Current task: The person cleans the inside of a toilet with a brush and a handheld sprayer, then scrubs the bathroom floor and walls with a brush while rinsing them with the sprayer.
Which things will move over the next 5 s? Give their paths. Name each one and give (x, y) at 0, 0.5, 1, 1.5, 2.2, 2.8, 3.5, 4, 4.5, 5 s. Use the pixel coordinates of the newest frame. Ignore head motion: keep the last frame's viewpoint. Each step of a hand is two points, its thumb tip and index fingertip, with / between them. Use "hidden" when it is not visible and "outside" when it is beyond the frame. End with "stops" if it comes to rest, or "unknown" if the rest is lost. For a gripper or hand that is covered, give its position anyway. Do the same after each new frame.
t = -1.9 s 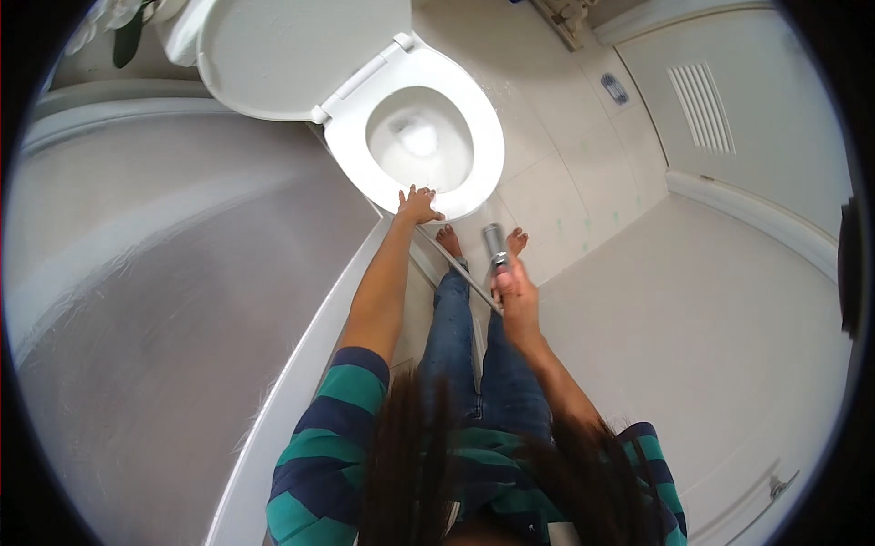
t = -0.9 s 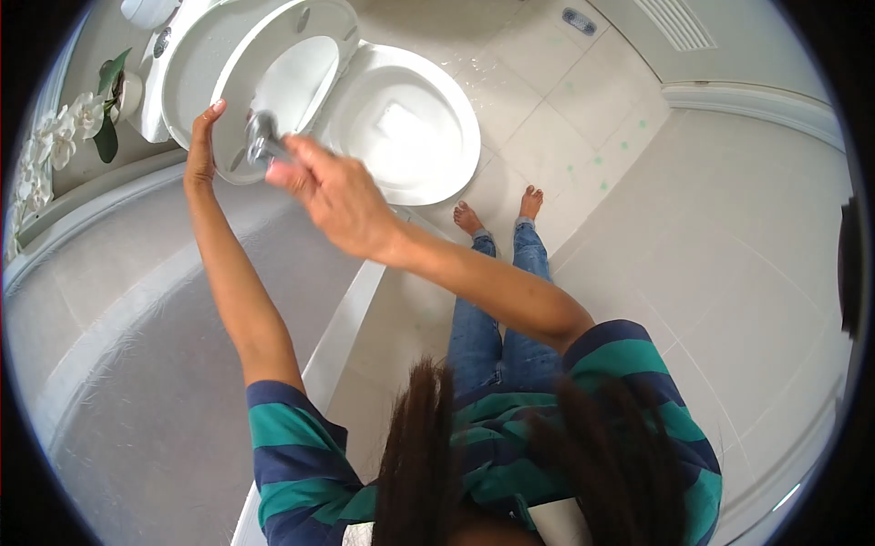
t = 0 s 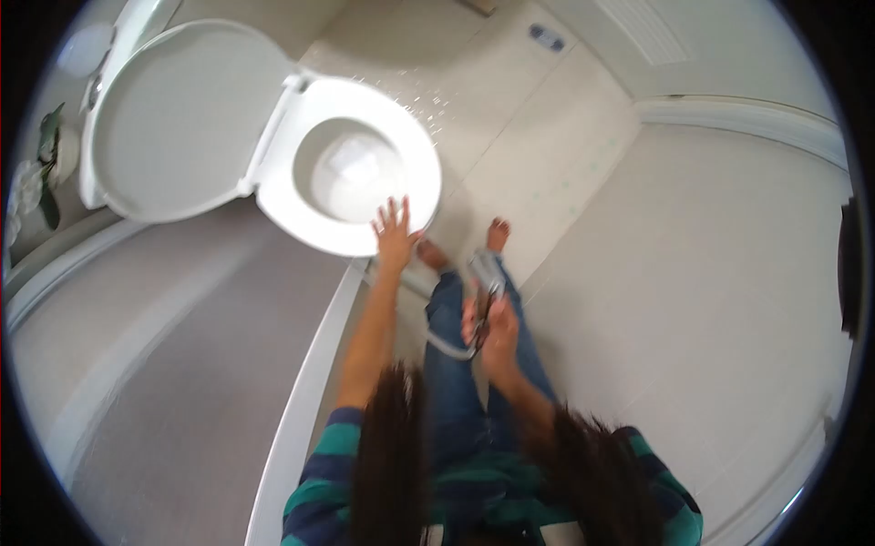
chrome handheld sprayer: (485, 280) (548, 157) (539, 137) (473, 61) (473, 67) (449, 57) (390, 65) (357, 77) (360, 77) (363, 67)
light blue scrub brush: (547, 37) (547, 37) (547, 37) (547, 37) (528, 46) (471, 61) (385, 91) (350, 77) (315, 66) (342, 26)
left hand: (422, 231)/(405, 199) (473, 337)/(465, 337) (579, 311)/(567, 309) (479, 85)/(472, 93) (473, 69)/(475, 84) (448, 60)/(457, 73) (390, 73)/(406, 77) (363, 81)/(377, 82) (364, 80)/(378, 82) (364, 70)/(380, 74)
right hand: (503, 297)/(477, 283) (565, 152)/(541, 157) (544, 124)/(529, 140) (482, 58)/(477, 68) (530, 52)/(540, 44) (483, 58)/(476, 41) (394, 81)/(387, 75) (377, 98)/(363, 96) (349, 81)/(334, 80) (347, 35)/(337, 21)

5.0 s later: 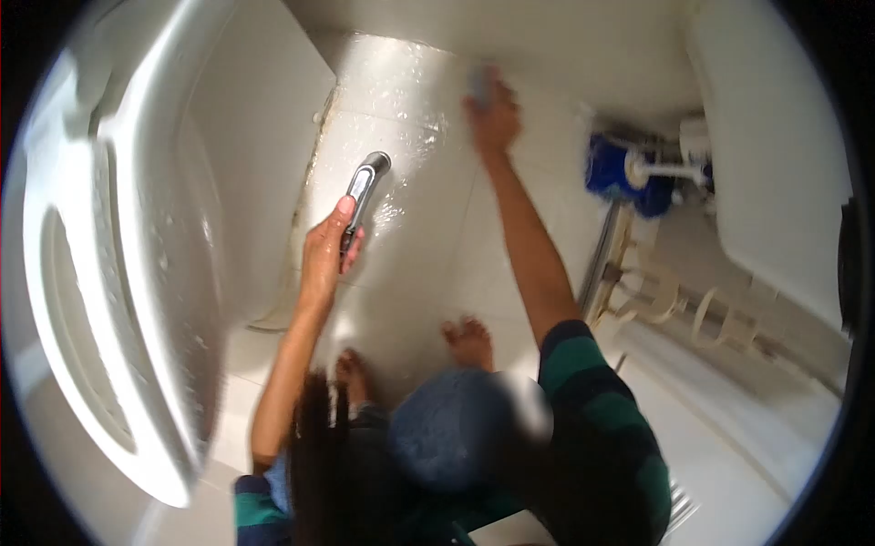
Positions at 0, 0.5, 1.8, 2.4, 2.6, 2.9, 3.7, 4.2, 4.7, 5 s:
chrome handheld sprayer: (362, 187) (349, 114) (356, 114) (389, 96) (373, 96) (380, 95) (359, 124) (362, 169) (437, 185) (440, 187)
light blue scrub brush: (483, 89) outside (283, 33) (310, 34) (344, 52) (340, 43) (404, 123) (458, 93) (547, 193) (566, 158)
left hand: (346, 198)/(361, 235) (327, 152)/(360, 175) (353, 128)/(363, 150) (389, 107)/(384, 127) (378, 109)/(375, 129) (378, 102)/(381, 130) (349, 137)/(366, 161) (357, 184)/(368, 209) (433, 197)/(422, 225) (435, 201)/(425, 228)
right hand: (466, 106)/(492, 75) outside (300, 55)/(303, 38) (306, 43)/(310, 30) (348, 60)/(347, 52) (345, 55)/(344, 36) (407, 119)/(416, 102) (445, 130)/(464, 120) (546, 192)/(569, 170) (560, 182)/(582, 175)

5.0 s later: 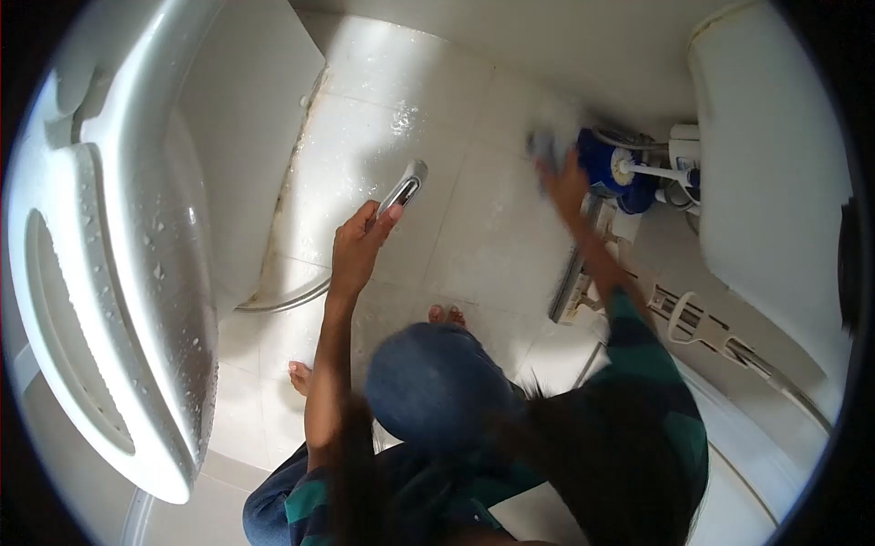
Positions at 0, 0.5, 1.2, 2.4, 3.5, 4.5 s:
chrome handheld sprayer: (402, 192) (419, 212) (423, 285) (469, 349) (471, 355) (453, 367)
light blue scrub brush: (545, 153) (527, 291) (478, 399) (540, 270) (556, 412) (454, 452)
left hand: (396, 209)/(386, 235) (416, 221)/(394, 246) (385, 299)/(415, 310) (450, 349)/(435, 358) (471, 357)/(446, 363) (454, 370)/(429, 367)
right hand: (537, 178)/(562, 171) (525, 274)/(558, 264) (479, 394)/(500, 398) (528, 286)/(557, 284) (554, 408)/(561, 417) (445, 453)/(455, 461)

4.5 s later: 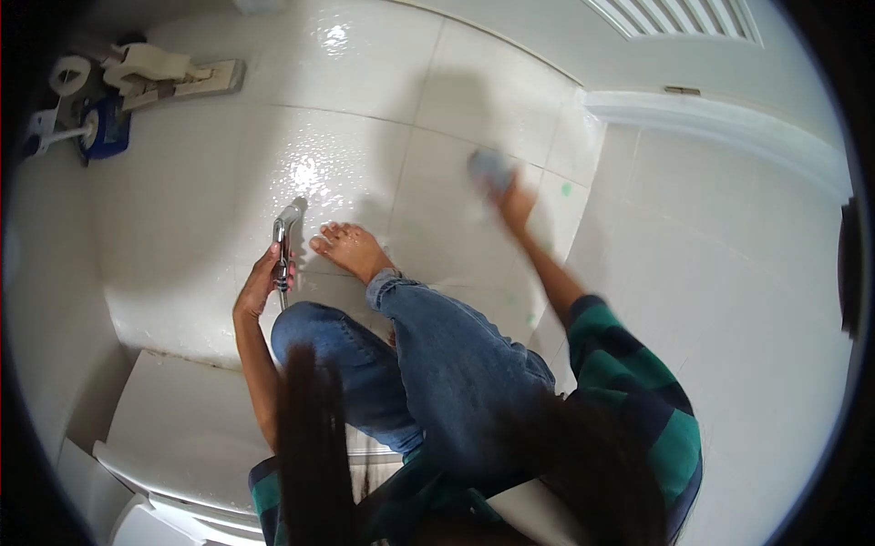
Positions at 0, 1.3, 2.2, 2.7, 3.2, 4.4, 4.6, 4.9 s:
chrome handheld sprayer: (284, 232) (327, 237) (285, 291) (285, 295) (294, 246) (414, 270) (466, 292) (456, 268)
light blue scrub brush: (491, 172) (470, 166) (349, 114) (256, 147) (526, 66) (523, 294) (499, 299) (449, 297)
left hand: (273, 243)/(292, 256) (317, 250)/(330, 254) (284, 309)/(300, 286) (285, 311)/(302, 288) (292, 255)/(308, 241) (411, 275)/(412, 278) (459, 294)/(453, 300) (449, 272)/(449, 280)
right hand: (485, 188)/(511, 170) (472, 188)/(493, 170) (352, 149)/(358, 129) (268, 177)/(273, 166) (512, 66)/(530, 69) (515, 291)/(533, 290) (493, 294)/(512, 288) (455, 298)/(475, 283)

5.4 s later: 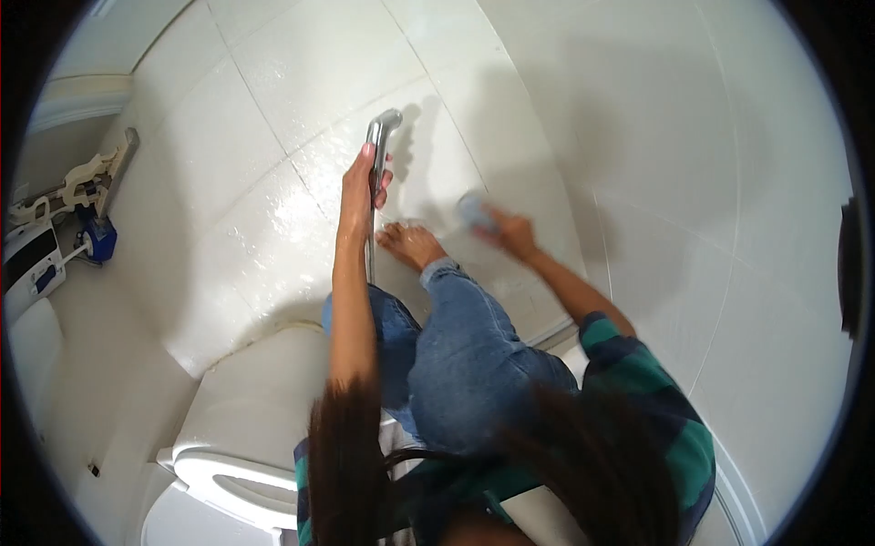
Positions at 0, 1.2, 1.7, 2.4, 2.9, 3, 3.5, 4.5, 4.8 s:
chrome handheld sprayer: (379, 141) (379, 134) (265, 194) (353, 202) (349, 244) (368, 269) (394, 328) (394, 351) (396, 363)
light blue scrub brush: (477, 213) (486, 162) (426, 23) (333, 146) (377, 162) (376, 220) (390, 253) (518, 217) (440, 275)
left hand: (367, 141)/(392, 158) (362, 125)/(385, 145) (254, 208)/(294, 193) (332, 217)/(374, 212) (328, 251)/(360, 239) (351, 279)/(375, 259) (395, 331)/(401, 313) (388, 368)/(402, 334) (393, 382)/(407, 345)
right hand: (474, 211)/(486, 183) (484, 188)/(504, 170) (402, 40)/(425, 20) (353, 154)/(343, 134) (382, 173)/(374, 139) (382, 223)/(364, 197) (399, 250)/(375, 244) (524, 221)/(515, 200) (417, 324)/(395, 323)

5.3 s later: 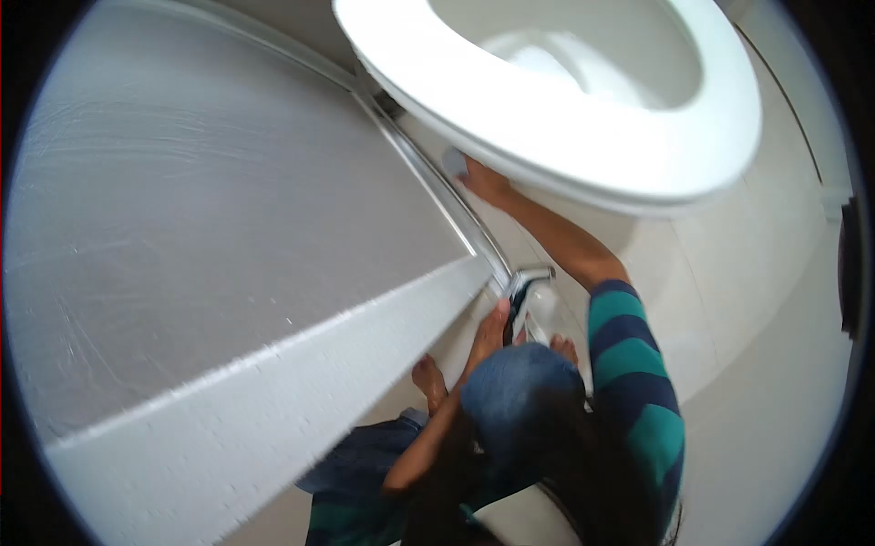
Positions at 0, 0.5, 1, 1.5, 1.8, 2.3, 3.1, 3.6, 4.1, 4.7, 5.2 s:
chrome handheld sprayer: (520, 292) (490, 290) (493, 320) (493, 401) (570, 467) (498, 389) (476, 262) (590, 297) (638, 277) (623, 283) (643, 298)
light blue scrub brush: (457, 164) (387, 114) (366, 96) (346, 78) (365, 56) (365, 49) (463, 200) (688, 268) (622, 213) (658, 362) (630, 402)
left hand: (496, 293)/(525, 311) (478, 295)/(516, 313) (467, 295)/(508, 310) (459, 354)/(507, 365) (521, 407)/(571, 413) (514, 493)/(586, 493) (462, 273)/(490, 280) (581, 290)/(589, 313) (630, 269)/(632, 295) (615, 276)/(621, 300) (643, 288)/(641, 313)
right hand: (474, 191)/(477, 165) (389, 129)/(389, 104) (376, 83)/(380, 59) (346, 87)/(347, 63) (362, 73)/(365, 50) (496, 136)/(488, 95) (475, 223)/(474, 199) (670, 270)/(687, 274) (633, 228)/(645, 223) (642, 365)/(655, 369) (623, 399)/(631, 410)

